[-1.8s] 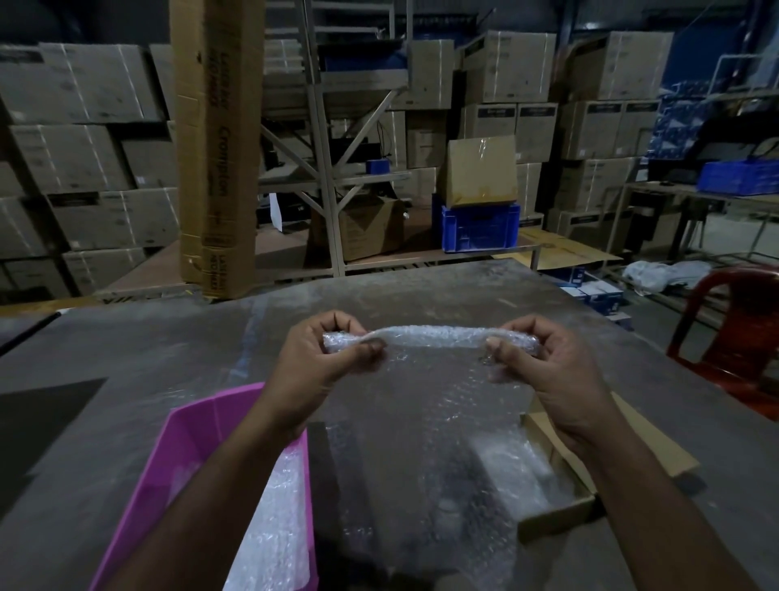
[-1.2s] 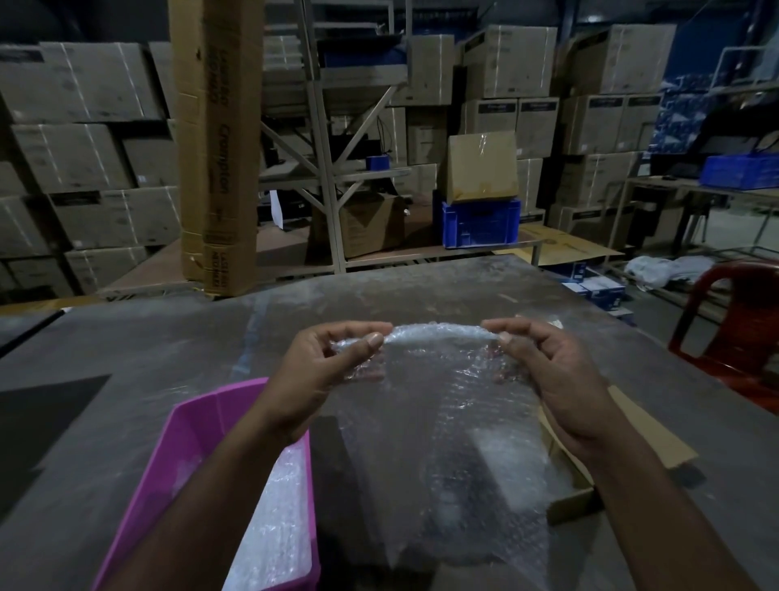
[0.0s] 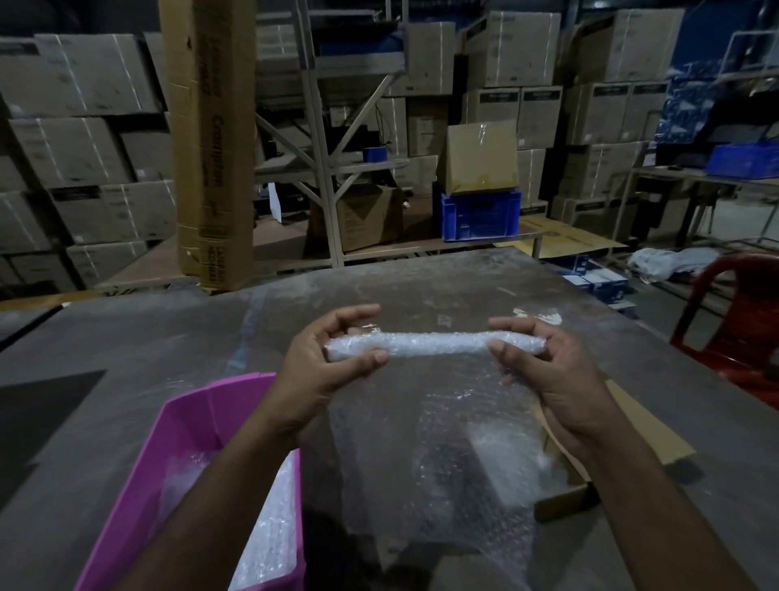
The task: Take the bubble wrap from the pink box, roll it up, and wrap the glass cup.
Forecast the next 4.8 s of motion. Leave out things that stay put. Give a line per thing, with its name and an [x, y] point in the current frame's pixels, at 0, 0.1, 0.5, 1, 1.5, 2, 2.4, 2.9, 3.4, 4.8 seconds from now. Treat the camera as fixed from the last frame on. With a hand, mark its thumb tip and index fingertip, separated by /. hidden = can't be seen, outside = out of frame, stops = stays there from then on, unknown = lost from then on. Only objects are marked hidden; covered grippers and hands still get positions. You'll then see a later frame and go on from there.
large clear bubble wrap sheet: [435, 414] [435, 412] [438, 406] [419, 430] [434, 416] [423, 400] [420, 405] [421, 401] [420, 397] [410, 400]
left hand: [395, 360]/[384, 317] [387, 355]/[380, 332] [377, 343]/[392, 340] [381, 350]/[385, 329] [377, 360]/[372, 340] [373, 366]/[361, 359] [378, 358]/[362, 348] [368, 367]/[370, 350] [363, 365]/[368, 345] [363, 377]/[356, 331]
right hand: [494, 347]/[492, 327] [494, 347]/[493, 341] [494, 334]/[484, 320] [486, 351]/[476, 338] [486, 353]/[489, 317] [484, 359]/[481, 348] [480, 353]/[479, 340] [475, 358]/[472, 344] [475, 361]/[473, 353] [469, 366]/[464, 346]

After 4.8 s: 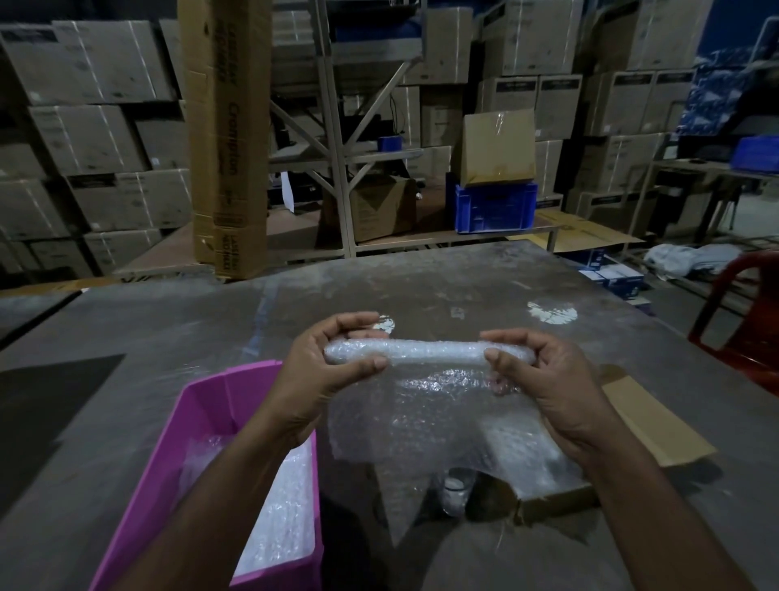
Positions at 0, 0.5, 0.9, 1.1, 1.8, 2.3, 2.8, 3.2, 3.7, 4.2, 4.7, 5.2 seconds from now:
large clear bubble wrap sheet: [431, 390] [431, 386] [434, 385] [436, 383] [435, 386] [432, 383] [431, 367] [428, 362] [431, 364] [425, 377] [421, 405] [419, 377]
left hand: [384, 365]/[377, 320] [381, 353]/[385, 339] [383, 361]/[388, 340] [383, 366]/[384, 347] [379, 364]/[382, 354] [378, 375]/[382, 348] [371, 367]/[372, 353] [376, 373]/[379, 352] [387, 372]/[393, 358] [387, 393]/[391, 378] [397, 405]/[409, 395] [399, 376]/[416, 343]
right hand: [491, 357]/[486, 337] [489, 361]/[488, 339] [495, 362]/[493, 343] [493, 357]/[494, 320] [490, 368]/[488, 341] [487, 372]/[481, 358] [487, 364]/[481, 346] [486, 370]/[475, 350] [484, 369]/[482, 337] [469, 394]/[461, 340] [437, 408]/[427, 384] [449, 407]/[433, 388]

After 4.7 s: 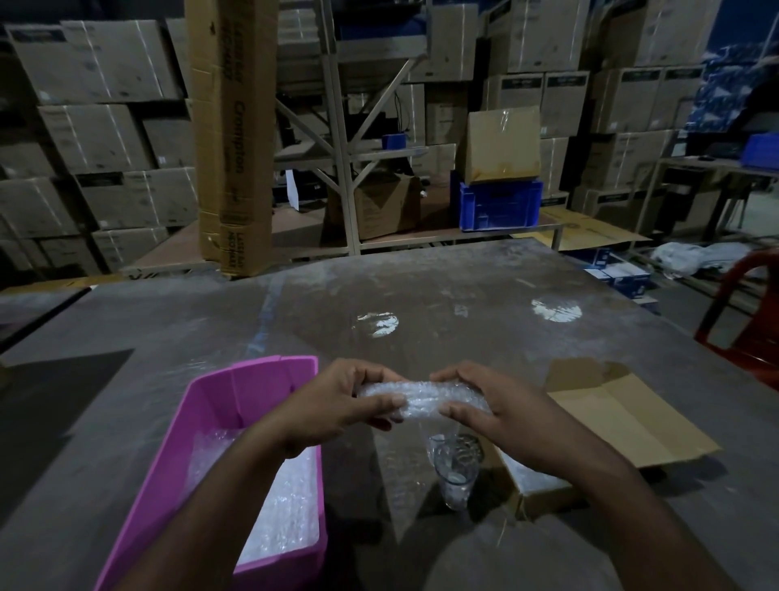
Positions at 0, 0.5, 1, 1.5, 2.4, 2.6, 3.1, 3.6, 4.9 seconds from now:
large clear bubble wrap sheet: [424, 398] [422, 372] [422, 374] [447, 359] [446, 361] [428, 364] [423, 353] [433, 375] [457, 458]
left hand: [400, 399]/[412, 389] [402, 370]/[420, 337] [403, 345]/[397, 307] [404, 375]/[431, 347] [428, 369]/[438, 382] [418, 355]/[423, 367] [415, 358]/[411, 345] [432, 405]/[428, 350] [447, 467]/[443, 442]
right hand: [440, 402]/[429, 378] [452, 401]/[436, 383] [418, 410]/[430, 347] [440, 396]/[430, 338] [470, 344]/[463, 330] [465, 358]/[448, 351] [447, 363]/[429, 352] [436, 395]/[434, 348] [465, 468]/[456, 450]

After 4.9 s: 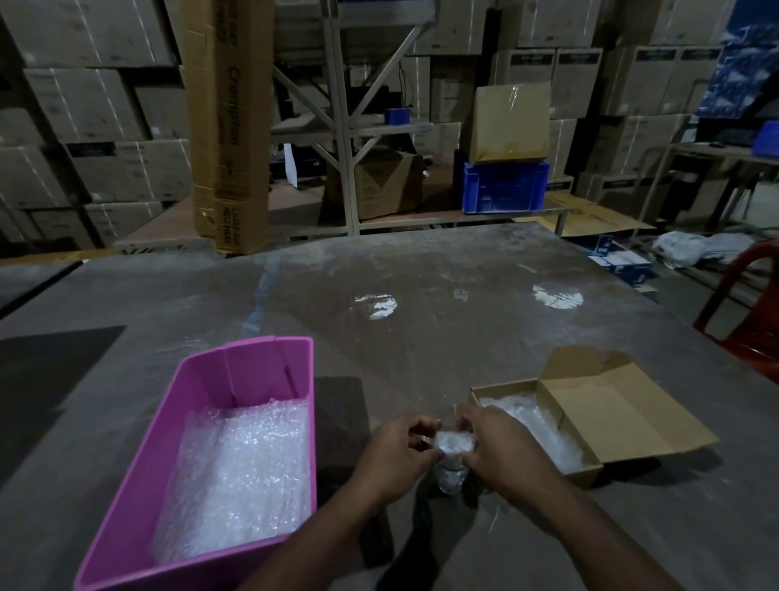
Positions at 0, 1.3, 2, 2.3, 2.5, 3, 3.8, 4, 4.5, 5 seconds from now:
large clear bubble wrap sheet: [453, 444] [449, 451] [452, 463] [448, 471] [449, 471] [451, 463] stops
clear bubble wrap sheet: [240, 478] [240, 478] [240, 478] [240, 478] [240, 478] [240, 478] [240, 478] [240, 478] [240, 478] [225, 471]
left hand: [443, 453]/[440, 427] [441, 462]/[442, 437] [439, 463]/[440, 431] [438, 461]/[436, 430] [438, 461]/[437, 431] [442, 460]/[438, 431] [395, 441]/[395, 407] [327, 418]/[329, 395] [147, 458]/[150, 442] [129, 466]/[132, 454]
right hand: [461, 454]/[452, 436] [467, 468]/[445, 465] [468, 467]/[438, 464] [443, 467]/[431, 465] [453, 469]/[438, 468] [462, 480]/[444, 475] [430, 454]/[404, 443] [373, 440]/[350, 434] [217, 528]/[221, 471] [235, 489]/[244, 490]

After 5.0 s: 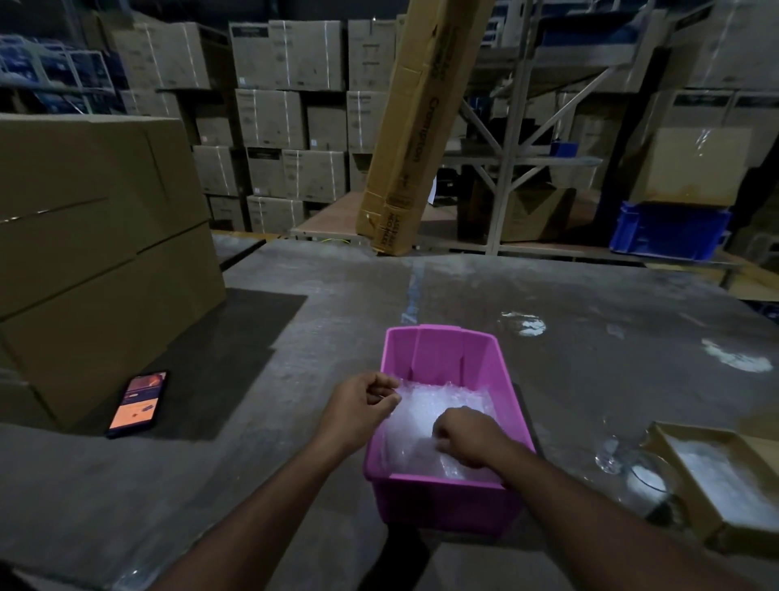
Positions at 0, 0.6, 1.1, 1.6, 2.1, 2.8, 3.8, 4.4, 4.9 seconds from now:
clear bubble wrap sheet: [428, 426] [469, 396] [549, 405] [551, 422] [566, 411] [551, 409] [611, 423] [601, 432] [616, 446]
left hand: [395, 395]/[397, 387] [469, 404]/[453, 367] [501, 388]/[503, 389] [559, 402]/[547, 399] [560, 376]/[570, 387] [519, 311]/[535, 324] [549, 346]/[536, 333] [523, 327]/[538, 323] [568, 365]/[563, 333]
right hand: [440, 443]/[445, 447] [489, 386]/[472, 384] [539, 405]/[534, 392] [549, 402]/[558, 405] [585, 412]/[588, 410] [626, 465]/[618, 447] [661, 334]/[644, 323] [701, 352]/[696, 316] [681, 383]/[688, 351]

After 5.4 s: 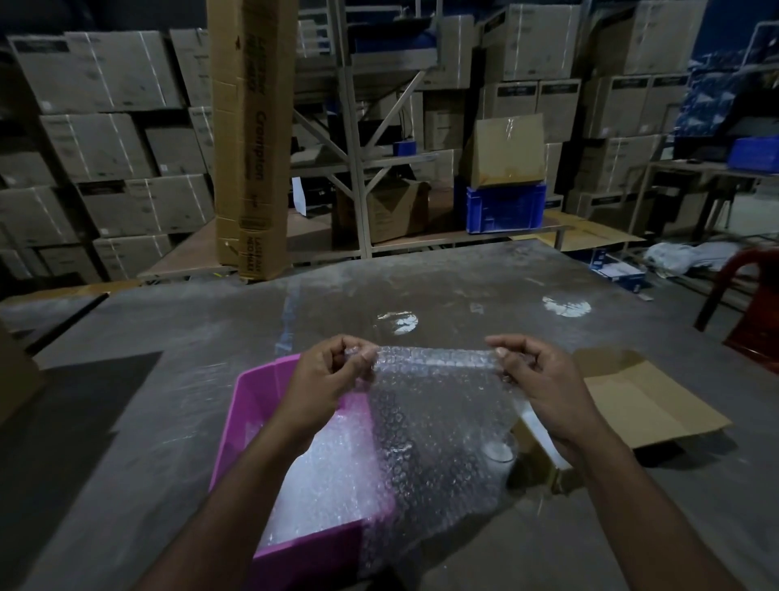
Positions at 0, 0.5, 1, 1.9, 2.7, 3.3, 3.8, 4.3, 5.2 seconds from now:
clear bubble wrap sheet: [436, 439] [439, 442] [431, 428] [430, 420] [426, 417] [437, 419] [435, 414] [430, 404] [421, 365]
left hand: [370, 354]/[375, 354] [393, 377]/[391, 351] [366, 351]/[375, 344] [375, 355]/[382, 337] [375, 358]/[381, 357] [387, 377]/[388, 352] [363, 354]/[374, 346] [382, 375]/[383, 362] [383, 375]/[383, 366]
right hand: [499, 350]/[487, 341] [483, 370]/[484, 354] [493, 354]/[478, 336] [493, 352]/[472, 338] [484, 358]/[469, 352] [477, 365]/[470, 363] [492, 353]/[468, 347] [481, 359]/[471, 364] [478, 364]/[465, 368]

